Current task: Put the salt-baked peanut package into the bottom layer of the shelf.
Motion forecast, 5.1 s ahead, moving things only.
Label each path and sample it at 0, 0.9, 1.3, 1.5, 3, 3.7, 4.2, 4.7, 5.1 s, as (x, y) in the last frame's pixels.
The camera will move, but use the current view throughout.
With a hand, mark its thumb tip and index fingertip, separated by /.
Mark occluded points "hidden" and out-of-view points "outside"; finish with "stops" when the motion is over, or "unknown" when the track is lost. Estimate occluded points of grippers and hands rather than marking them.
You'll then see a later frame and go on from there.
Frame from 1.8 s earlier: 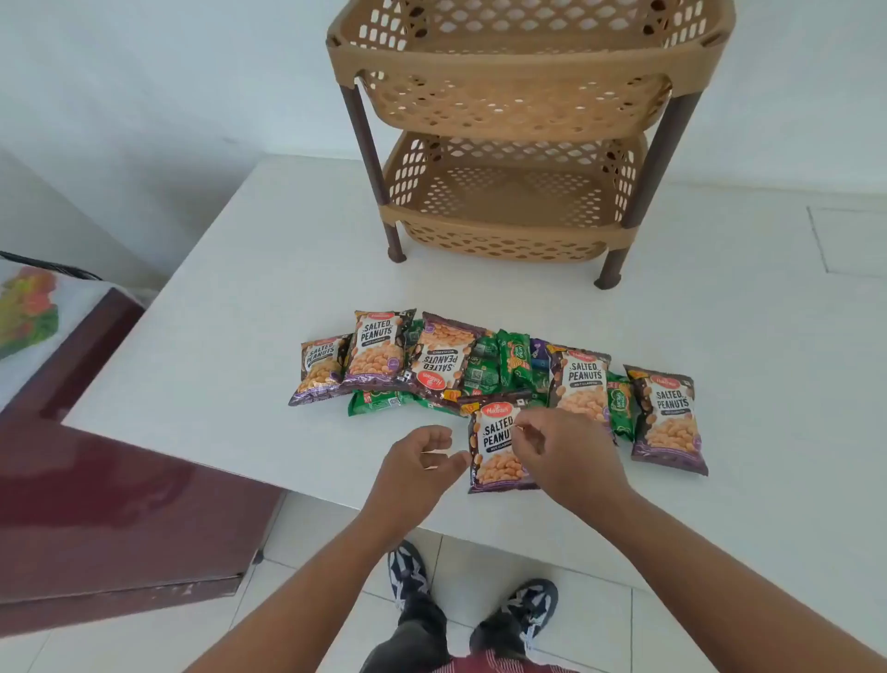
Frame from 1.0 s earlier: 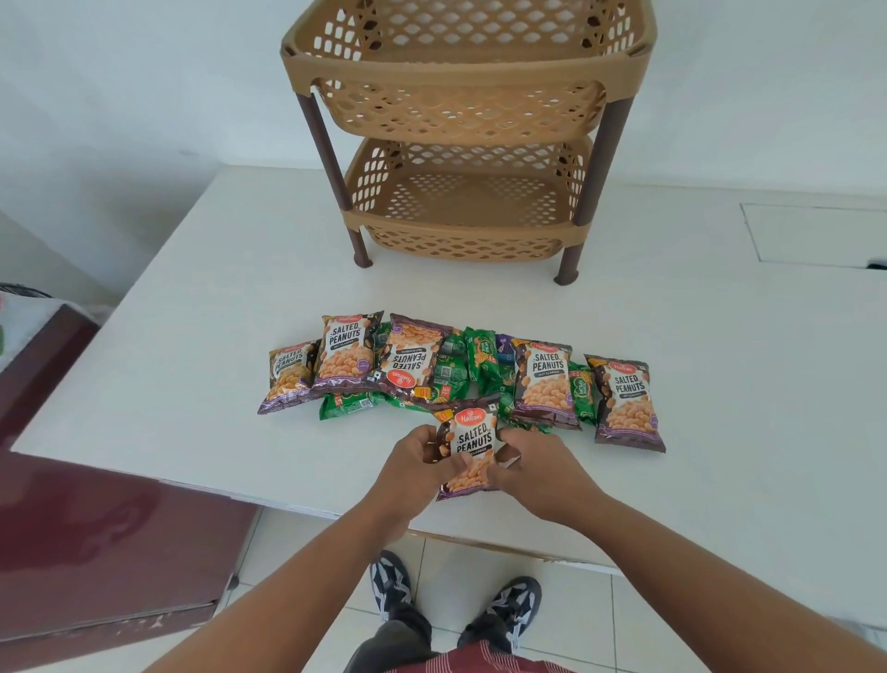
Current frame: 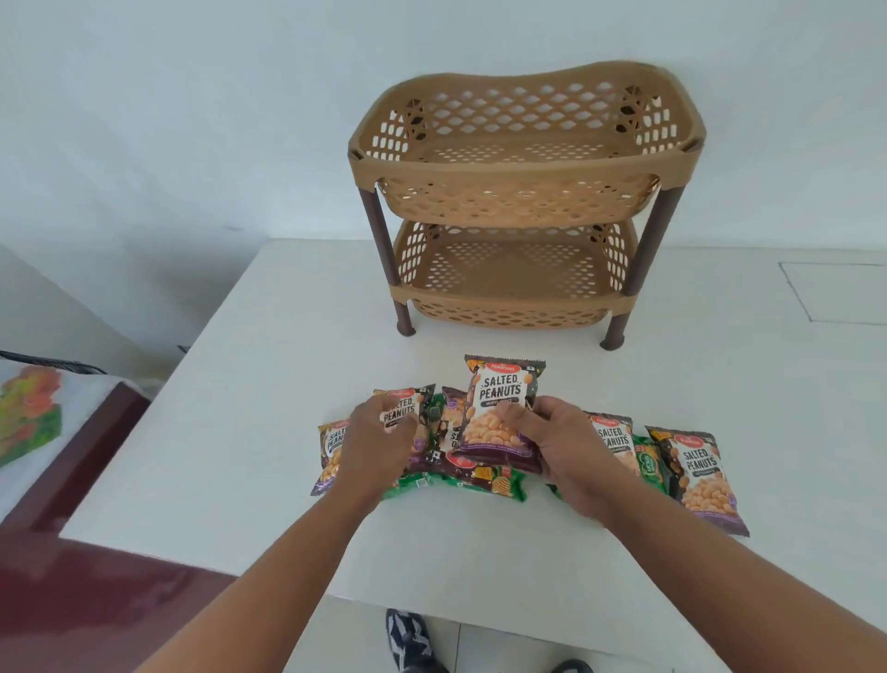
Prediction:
salted peanuts packet: (498, 409) (478, 358) (497, 344) (510, 297) hidden hidden hidden (495, 251) (495, 251)
salted peanuts packet: (403, 412) (408, 426) (385, 356) (432, 311) hidden hidden hidden (453, 252) (453, 252)
left hand: (413, 413)/(402, 401) (410, 407)/(396, 407) (385, 331)/(381, 338) (428, 290)/(420, 288) unknown
right hand: (495, 408)/(500, 417) (476, 352)/(482, 363) (495, 334)/(498, 346) (508, 290)/(510, 301) unknown

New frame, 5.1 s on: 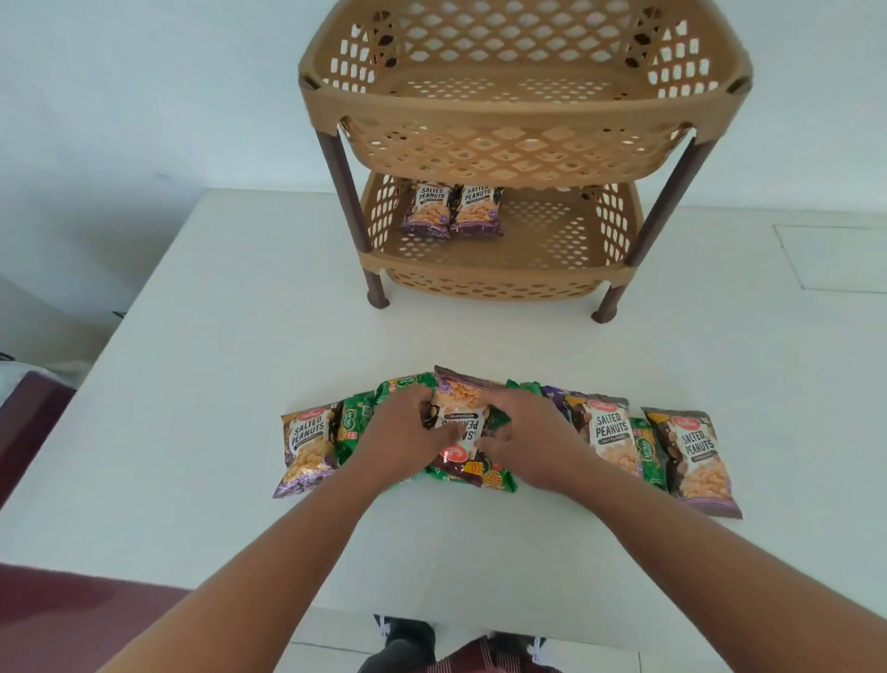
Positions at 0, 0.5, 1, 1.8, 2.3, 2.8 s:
salted peanuts packet: (463, 423) (485, 408) (537, 427) (554, 384) (497, 312) (478, 271)
salted peanuts packet: (608, 434) (608, 434) (607, 445) (606, 391) (584, 321) (580, 292)
left hand: (467, 426)/(445, 408) (491, 418)/(488, 395) (547, 446)/(539, 418) (559, 394)/(555, 375) (497, 333)/(485, 310) (459, 267)/(453, 265)
right hand: (479, 434)/(476, 391) (599, 420)/(618, 391) (599, 451)/(630, 451) (598, 382)/(617, 351) (587, 324)/(599, 296) (578, 300)/(586, 282)

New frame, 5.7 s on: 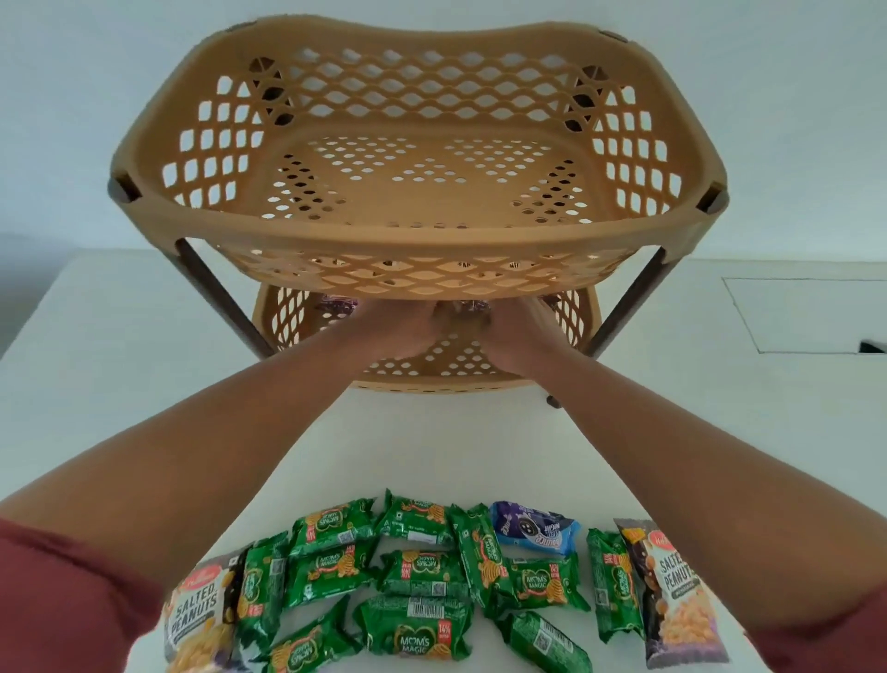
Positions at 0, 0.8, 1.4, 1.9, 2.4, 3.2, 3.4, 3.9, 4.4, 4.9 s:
salted peanuts packet: (674, 593) (674, 593) (674, 593) (719, 592) (489, 536) (378, 543) (395, 529) (481, 430) (474, 324) (478, 329)
salted peanuts packet: (202, 615) (202, 615) (202, 615) (202, 615) (202, 615) (194, 632) (159, 602) (312, 452) (368, 325) (384, 339)
left hand: (457, 306)/(446, 309) (404, 585)/(410, 541) (723, 647)/(698, 603) (692, 633)/(676, 586) (320, 562)/(330, 549) (212, 632)/(179, 617) (178, 596)/(133, 581) (311, 426)/(328, 433) (387, 326)/(368, 288) (389, 321)/(369, 321)
right hand: (495, 324)/(485, 298) (552, 530)/(540, 504) (691, 588)/(713, 561) (703, 590)/(700, 563) (477, 550)/(481, 509) (355, 554)/(370, 511) (374, 538)/(388, 501) (480, 412)/(484, 412) (469, 323)/(483, 289) (489, 313)/(494, 312)

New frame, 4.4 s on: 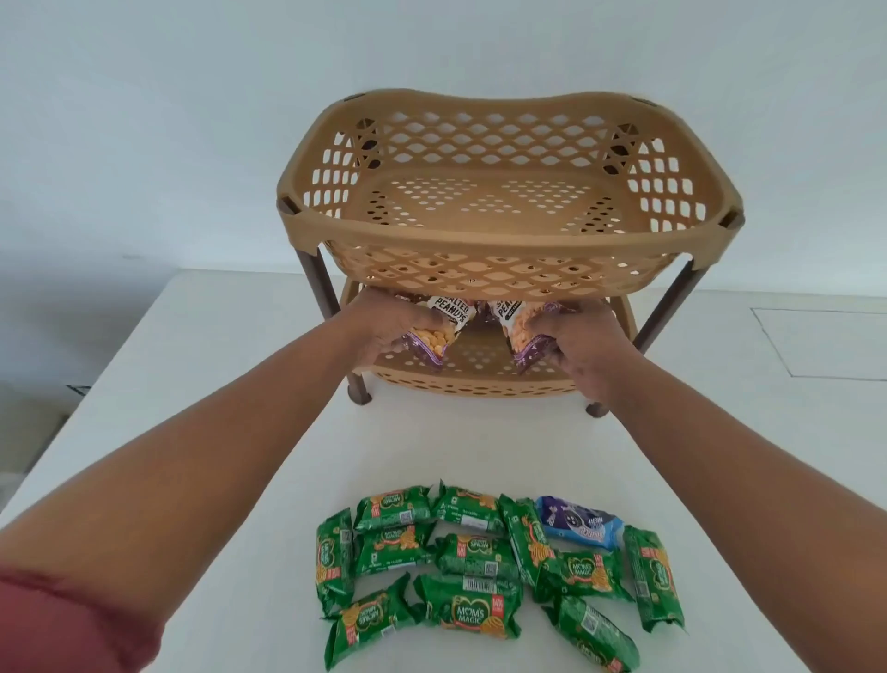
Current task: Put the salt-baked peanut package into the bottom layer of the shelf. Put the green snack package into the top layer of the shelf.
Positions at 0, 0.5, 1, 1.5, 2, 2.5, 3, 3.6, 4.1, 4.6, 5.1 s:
salted peanuts packet: (527, 330) (525, 342) (510, 357) (506, 360) (503, 354) stops
salted peanuts packet: (437, 327) (439, 349) (446, 357) (442, 357) (441, 353) (431, 348) stops
green biscuit packet: (334, 561) (334, 561) (334, 561) (334, 561) (334, 561) (334, 561) (330, 558) (303, 524) (335, 482) (386, 331) (399, 124)
green biscuit packet: (527, 541) (527, 541) (527, 541) (527, 541) (527, 541) (527, 541) (521, 525) (499, 509) (480, 490) (599, 325) (596, 144)
left hand: (455, 327)/(438, 297) (447, 331)/(427, 332) (452, 363)/(452, 329) (437, 356)/(448, 323) (450, 336)/(447, 294) (391, 483)/(394, 450) (353, 577)/(329, 533) (308, 543)/(312, 517) (337, 489)/(350, 466) (408, 366)/(416, 305) (401, 174)/(427, 93)
right hand: (524, 328)/(534, 301) (535, 326)/(539, 326) (518, 351)/(524, 330) (511, 356)/(515, 338) (506, 323)/(511, 314) (516, 500)/(502, 480) (507, 545)/(523, 490) (484, 511)/(490, 495) (474, 487)/(473, 472) (585, 329)/(570, 303) (579, 138)/(586, 103)

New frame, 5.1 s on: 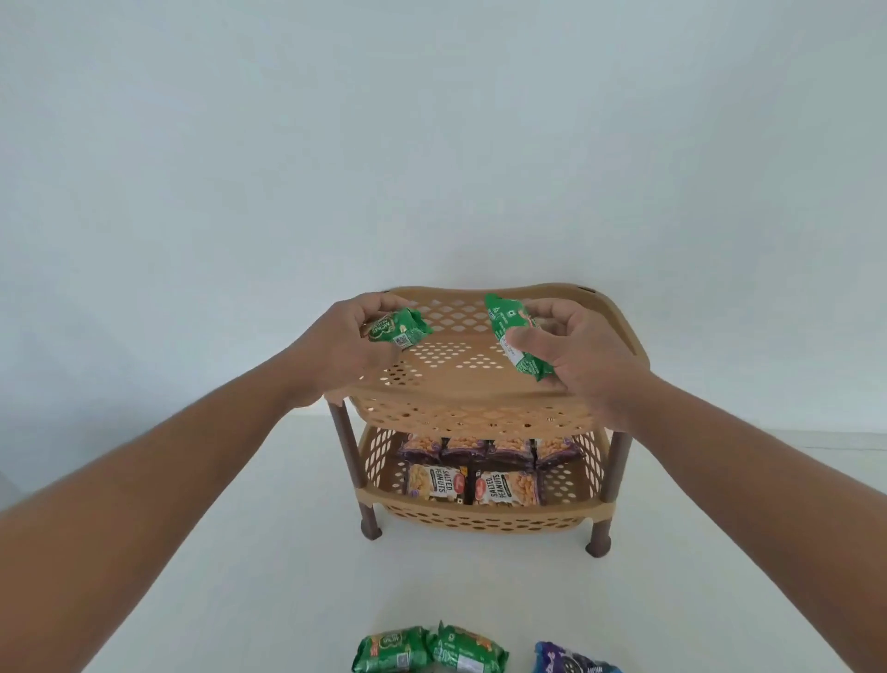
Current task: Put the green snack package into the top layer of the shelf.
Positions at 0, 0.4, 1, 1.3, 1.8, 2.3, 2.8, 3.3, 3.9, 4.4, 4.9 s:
green biscuit packet: (396, 329) (421, 369) (427, 396) (425, 397) (423, 388) (415, 394) (406, 399) stops
green biscuit packet: (518, 337) (479, 376) (475, 398) (477, 398) (473, 394) (484, 397) stops
green biscuit packet: outside outside outside outside outside outside outside outside (676, 666) (636, 354) (553, 386)
blue and purple cookie packet: (574, 660) (574, 660) (574, 660) (574, 660) (574, 660) (574, 660) (574, 660) outside (593, 623) (509, 357) (487, 318)
left hand: (398, 357)/(414, 312) (414, 388)/(434, 356) (422, 408)/(434, 387) (420, 410)/(431, 392) (437, 404)/(436, 387) (450, 431)/(438, 409) outside/(528, 656) outside/(593, 639) (591, 641)/(598, 603) (511, 377)/(518, 330) (486, 332)/(495, 302)
right hand: (506, 334)/(513, 312) (483, 391)/(476, 364) (478, 408)/(467, 385) (479, 409)/(471, 389) (459, 403)/(468, 386) (461, 403)/(466, 414) outside outside outside (650, 383)/(629, 361) (567, 391)/(548, 373)

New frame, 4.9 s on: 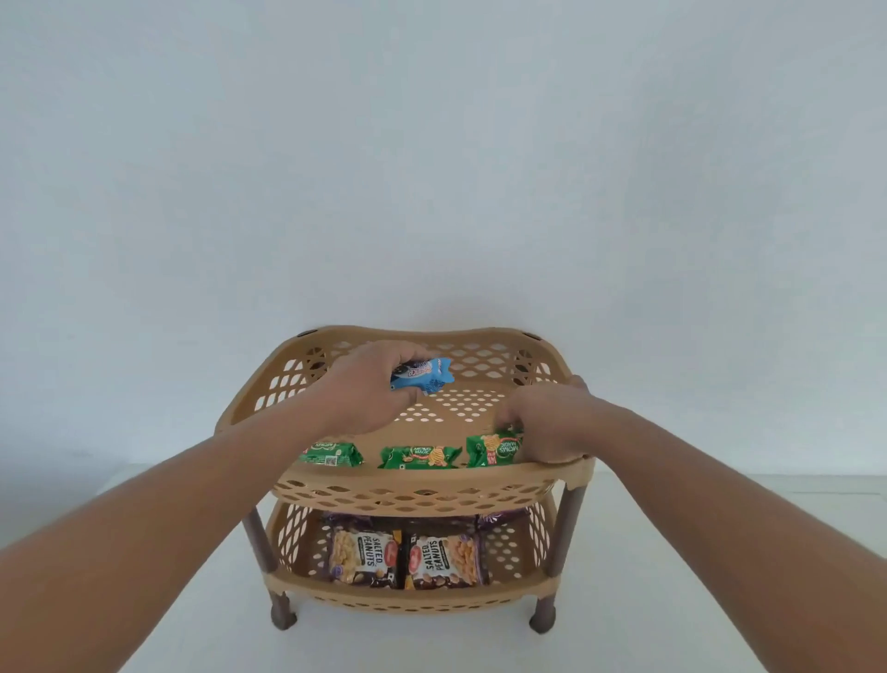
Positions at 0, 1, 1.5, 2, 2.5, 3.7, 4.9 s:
blue and purple cookie packet: (421, 373) (514, 426) (503, 431) (503, 431) (503, 431) (503, 431) hidden
green biscuit packet: outside outside outside outside outside (270, 573) (352, 410)
green biscuit packet: outside outside outside outside outside (462, 558) (413, 414)
left hand: (420, 390)/(432, 353) (510, 444)/(515, 412) (473, 421)/(470, 392) (304, 667)/(311, 647) outside (280, 594)/(294, 507) (341, 419)/(362, 385)
right hand: (509, 458)/(489, 434) (546, 390)/(533, 396) (546, 391)/(527, 399) (503, 645)/(482, 649) outside (486, 610)/(453, 516) (426, 426)/(413, 397)

